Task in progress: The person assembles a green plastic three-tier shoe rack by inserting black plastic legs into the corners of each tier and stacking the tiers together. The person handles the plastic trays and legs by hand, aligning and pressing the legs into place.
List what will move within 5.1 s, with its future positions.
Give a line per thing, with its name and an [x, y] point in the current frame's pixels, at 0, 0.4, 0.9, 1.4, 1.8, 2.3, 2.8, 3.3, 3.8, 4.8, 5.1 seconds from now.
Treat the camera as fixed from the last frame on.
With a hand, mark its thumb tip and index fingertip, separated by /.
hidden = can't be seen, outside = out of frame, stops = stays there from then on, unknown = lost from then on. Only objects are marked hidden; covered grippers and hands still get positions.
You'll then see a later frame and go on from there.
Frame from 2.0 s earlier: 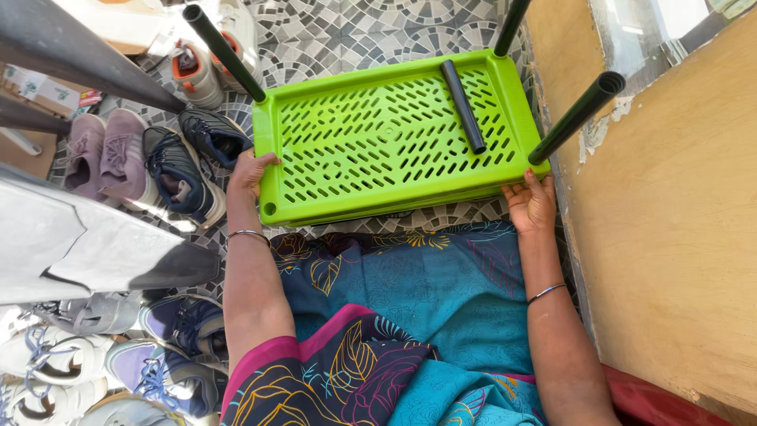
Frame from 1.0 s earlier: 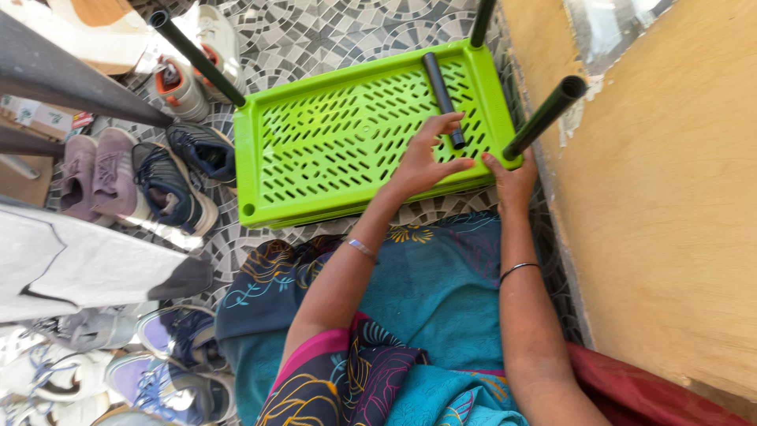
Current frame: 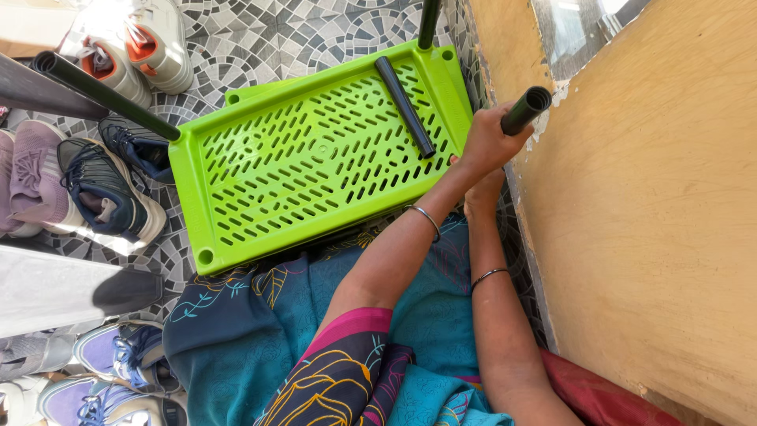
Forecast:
green perforated tray with attached legs: [322, 150] [325, 158] [325, 158] [325, 158] [325, 158] [325, 169] [314, 161] [311, 152] [315, 164] stops
black plastic leg: [506, 124] [504, 141] [504, 141] [504, 141] [504, 141] [494, 152] [490, 137] [497, 127] [497, 143] [499, 141] [489, 137]
left hand: [531, 126]/[525, 112] [490, 170]/[475, 133] [411, 211]/[394, 183] [354, 224]/[337, 202] [360, 218]/[342, 195] [514, 193]/[513, 132] [526, 155]/[505, 158] [526, 118]/[515, 115] [522, 146]/[504, 152] [518, 142]/[504, 144] [506, 122]/[497, 128]
right hand: [455, 158]/[467, 152] [470, 183]/[485, 176] [394, 250]/[400, 246] [394, 262]/[400, 260] [384, 265]/[396, 260] [448, 200]/[471, 173] [442, 195]/[477, 163] [435, 188]/[476, 156] [432, 198]/[458, 174] [426, 193]/[452, 167] [427, 190]/[450, 168]

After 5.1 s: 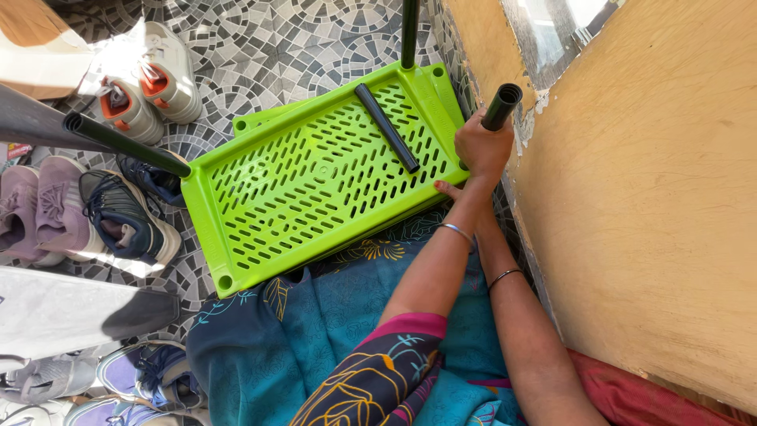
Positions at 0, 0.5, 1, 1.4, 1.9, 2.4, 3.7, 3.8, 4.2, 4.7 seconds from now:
green perforated tray with attached legs: [324, 170] [324, 171] [326, 178] [327, 178] [332, 178] [332, 175] [333, 164] [332, 164] [330, 144] [336, 133]
black plastic leg: [490, 123] [491, 127] [426, 122] [361, 147] [344, 135] stops
stack of green plastic trays: [354, 154] [354, 154] [354, 154] [354, 154] [354, 154] [354, 154] [354, 154] [354, 154] [346, 149] [349, 139]
left hand: [504, 112]/[496, 119] [512, 131]/[496, 135] [444, 117]/[433, 112] [367, 147]/[338, 137] [450, 234]/[438, 227] [437, 233]/[433, 236] [233, 196]/[236, 196] [231, 194]/[235, 192] [218, 164]/[218, 159] [233, 138]/[213, 136]
right hand: [435, 184]/[456, 164] [435, 187]/[464, 155] [436, 190]/[466, 156] [435, 189]/[473, 156] [439, 188]/[480, 160] [441, 185]/[480, 159] [448, 142]/[451, 132] [451, 143]/[453, 133] [457, 143]/[458, 136] [460, 139]/[462, 133]

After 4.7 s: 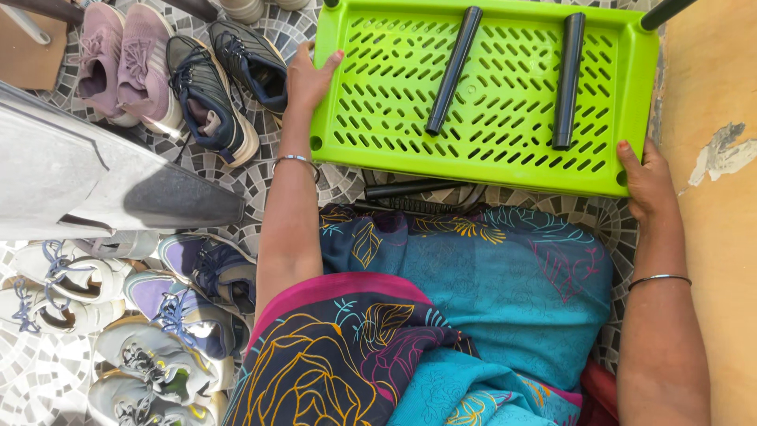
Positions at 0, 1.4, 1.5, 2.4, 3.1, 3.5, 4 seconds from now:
stack of green plastic trays: [478, 97] [466, 113] [466, 112] [470, 113] stops
black plastic leg: [416, 187] [398, 200] [396, 194] hidden hidden hidden hidden
left hand: [341, 54]/[315, 44] [343, 142]/[333, 155] [343, 140]/[332, 156] [346, 140]/[331, 156] [346, 139]/[332, 154] [345, 139]/[331, 155] [346, 141]/[340, 143]
right hand: [621, 143]/[620, 132] [413, 215]/[418, 198] [409, 215]/[416, 197] [423, 212]/[424, 185] [422, 216]/[415, 197] [429, 204]/[424, 192] [432, 193]/[429, 174]

